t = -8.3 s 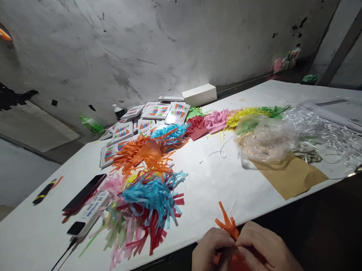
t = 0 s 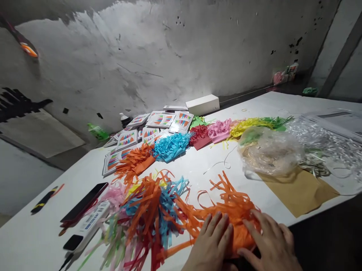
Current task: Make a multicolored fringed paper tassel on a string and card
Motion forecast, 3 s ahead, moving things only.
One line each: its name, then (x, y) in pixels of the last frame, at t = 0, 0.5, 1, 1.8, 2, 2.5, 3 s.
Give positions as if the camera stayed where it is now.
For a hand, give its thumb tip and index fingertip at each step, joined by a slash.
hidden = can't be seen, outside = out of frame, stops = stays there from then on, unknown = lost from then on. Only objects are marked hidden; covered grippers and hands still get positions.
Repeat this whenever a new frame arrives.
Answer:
left hand: (241, 268)/(232, 226) (229, 247)/(231, 234) (210, 236)/(219, 233) (211, 241)/(219, 244) (211, 241)/(219, 244) (208, 229)/(212, 237) (218, 231)/(218, 230)
right hand: (248, 237)/(246, 220) (250, 249)/(232, 246) (239, 220)/(238, 229) (248, 214)/(247, 211) (253, 222)/(239, 220) (240, 218)/(237, 221) (240, 210)/(235, 209)

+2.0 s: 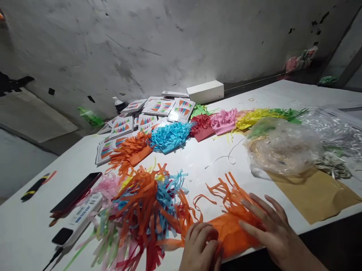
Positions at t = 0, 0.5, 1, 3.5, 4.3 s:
orange fringed paper sheet: (229, 228) (227, 226) (228, 225) (232, 248) (234, 251)
left hand: (213, 244)/(221, 249) (210, 231)/(213, 239) (221, 234)/(221, 233) (227, 255)/(226, 261) (227, 257)/(229, 260)
right hand: (261, 227)/(244, 223) (245, 220)/(242, 223) (246, 212)/(241, 210) unknown

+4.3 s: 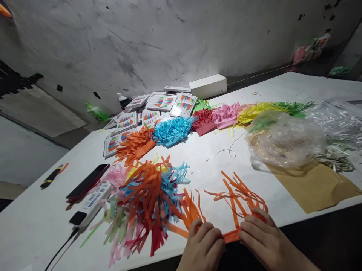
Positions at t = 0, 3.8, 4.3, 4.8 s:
orange fringed paper sheet: (231, 235) hidden hidden (327, 234)
left hand: (224, 240)/(226, 243) (289, 149)/(296, 154) (293, 147)/(288, 148) (311, 207)/(300, 202)

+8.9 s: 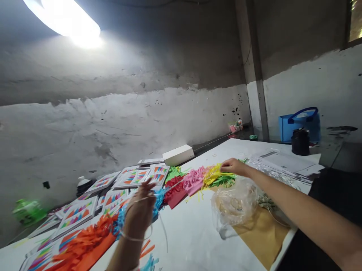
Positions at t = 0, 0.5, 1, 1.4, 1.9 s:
white ribbon string: (170, 188) (178, 181) (169, 188) (166, 189) (175, 196)
right hand: (215, 175)/(216, 173) (220, 173)/(220, 172) (219, 175)/(219, 174) (215, 175)/(219, 176) (196, 187)/(202, 188)

